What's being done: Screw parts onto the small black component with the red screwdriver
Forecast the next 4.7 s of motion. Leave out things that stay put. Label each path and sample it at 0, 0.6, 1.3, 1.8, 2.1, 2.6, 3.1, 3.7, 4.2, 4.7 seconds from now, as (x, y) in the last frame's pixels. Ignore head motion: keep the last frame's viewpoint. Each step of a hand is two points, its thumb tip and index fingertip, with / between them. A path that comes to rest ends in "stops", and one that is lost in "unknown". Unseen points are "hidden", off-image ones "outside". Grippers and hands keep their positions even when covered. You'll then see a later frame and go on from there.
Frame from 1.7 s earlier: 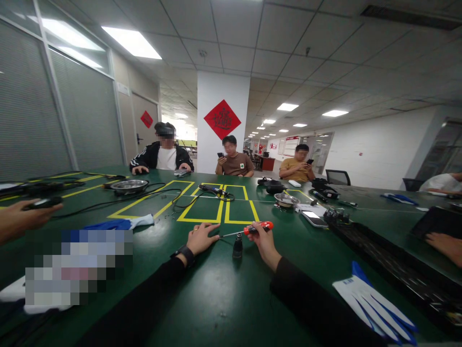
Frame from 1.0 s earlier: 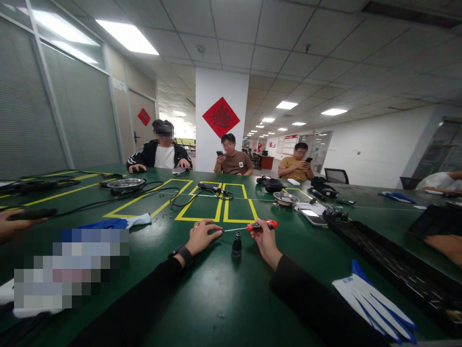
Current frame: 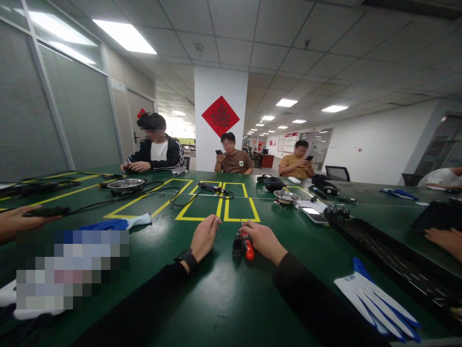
red and black screwdriver: (247, 245) (248, 251) (248, 251) (248, 251) (248, 251) (248, 251) (244, 249) (269, 217) (267, 224) (260, 224)
small black component: (238, 247) (238, 247) (236, 241) (233, 237) stops
left hand: (217, 219)/(221, 225) (233, 236)/(234, 243) (240, 250)/(244, 231) (237, 247)/(238, 237) (237, 247)/(238, 238) (238, 246)/(238, 234) (238, 242)/(240, 235) (237, 242)/(238, 235) (239, 247)/(239, 236) (239, 247)/(237, 238)
right hand: (249, 234)/(240, 233) (239, 238)/(236, 238) (246, 233)/(245, 233) (236, 243)/(237, 243) (236, 245)/(238, 245) (249, 232)/(240, 230) (248, 240)/(241, 240) (262, 223)/(260, 217) (258, 229)/(254, 223) (252, 229)/(248, 223)

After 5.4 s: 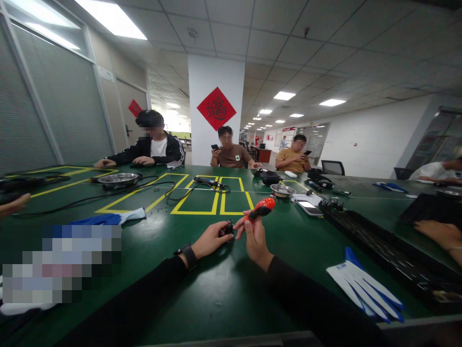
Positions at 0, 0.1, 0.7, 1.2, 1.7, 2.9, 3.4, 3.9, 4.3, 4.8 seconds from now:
right hand: (248, 221)/(245, 215) (248, 221)/(245, 214) (247, 219)/(246, 211) (249, 215)/(247, 209) (251, 216)/(249, 206) (251, 215)/(251, 205) (249, 215)/(251, 206) (245, 220)/(244, 217) (244, 222)/(245, 219) (247, 218)/(248, 217)

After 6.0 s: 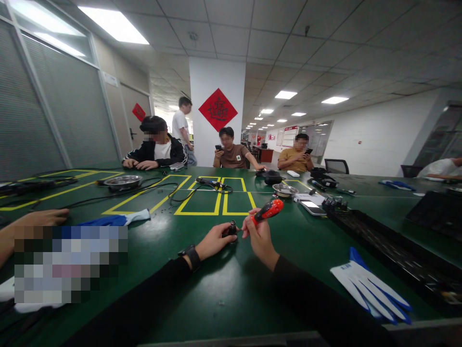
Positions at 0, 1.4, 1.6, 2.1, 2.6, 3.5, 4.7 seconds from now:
red and black screwdriver: (262, 214) (253, 208) (256, 209) (257, 209) (258, 211) (257, 208) (255, 206)

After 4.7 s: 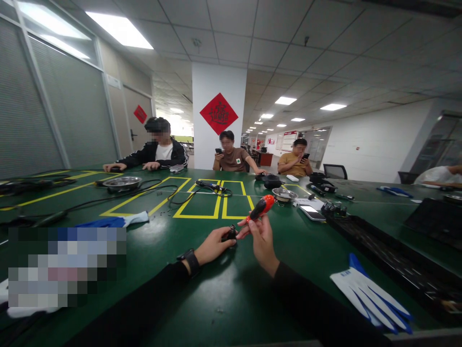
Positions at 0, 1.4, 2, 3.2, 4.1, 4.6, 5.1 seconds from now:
red and black screwdriver: (256, 211) (277, 217) (262, 222) (256, 223) (248, 235) (239, 246) (239, 246)
left hand: (236, 242)/(238, 238) (235, 246)/(236, 226) (212, 220)/(214, 215) (219, 229)/(218, 229) (218, 221)/(216, 226) (221, 224)/(219, 232) (231, 235)/(231, 240)
right hand: (252, 221)/(252, 215) (269, 215)/(265, 215) (258, 217)/(255, 221) (253, 218)/(251, 221) (249, 239)/(242, 230) (250, 238)/(241, 228) (236, 236)/(234, 234)

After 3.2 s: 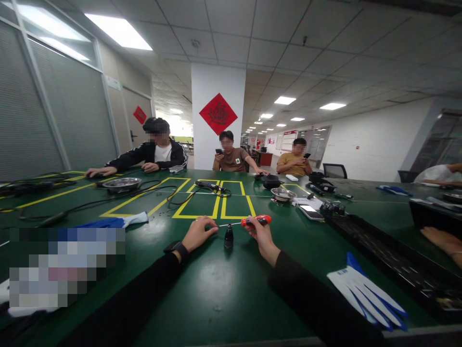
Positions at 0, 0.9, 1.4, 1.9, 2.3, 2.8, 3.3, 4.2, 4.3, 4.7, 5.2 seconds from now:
red and black screwdriver: (252, 222) (244, 233) (236, 244) stops
left hand: (218, 228)/(217, 228) (216, 220)/(215, 225) (219, 223)/(217, 231) (228, 234)/(229, 239) (229, 236)/(230, 241) (230, 241)/(231, 232) (232, 243)/(229, 236) (234, 245)/(229, 237) (234, 245)/(229, 238) (233, 244)/(229, 237) (233, 236)/(234, 233)
right hand: (251, 217)/(249, 220) (247, 237)/(240, 229) (249, 236)/(239, 227) (234, 235)/(231, 233) (236, 233)/(232, 234) (238, 233)/(237, 233) (232, 238)/(233, 238) (235, 238)/(233, 240) (235, 238)/(233, 240) (236, 235)/(233, 237) (244, 236)/(235, 236)

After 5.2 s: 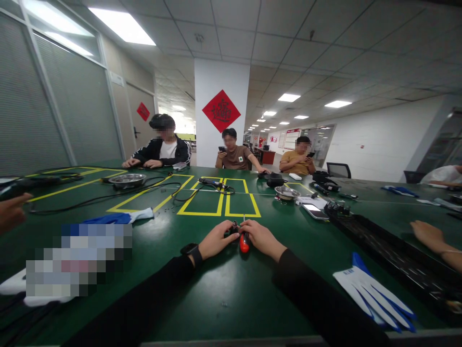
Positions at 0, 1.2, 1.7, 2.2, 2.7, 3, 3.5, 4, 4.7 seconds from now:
red and black screwdriver: (244, 241) (269, 216) (264, 217) (267, 217) (266, 218) (267, 217) (266, 214) (263, 216) (267, 215)
right hand: (249, 234)/(240, 233) (258, 222)/(256, 215) (254, 224)/(252, 217) (255, 224)/(253, 217) (254, 225)/(252, 218) (254, 225)/(252, 218) (251, 221)/(255, 216) (249, 224)/(249, 216) (252, 224)/(251, 217)

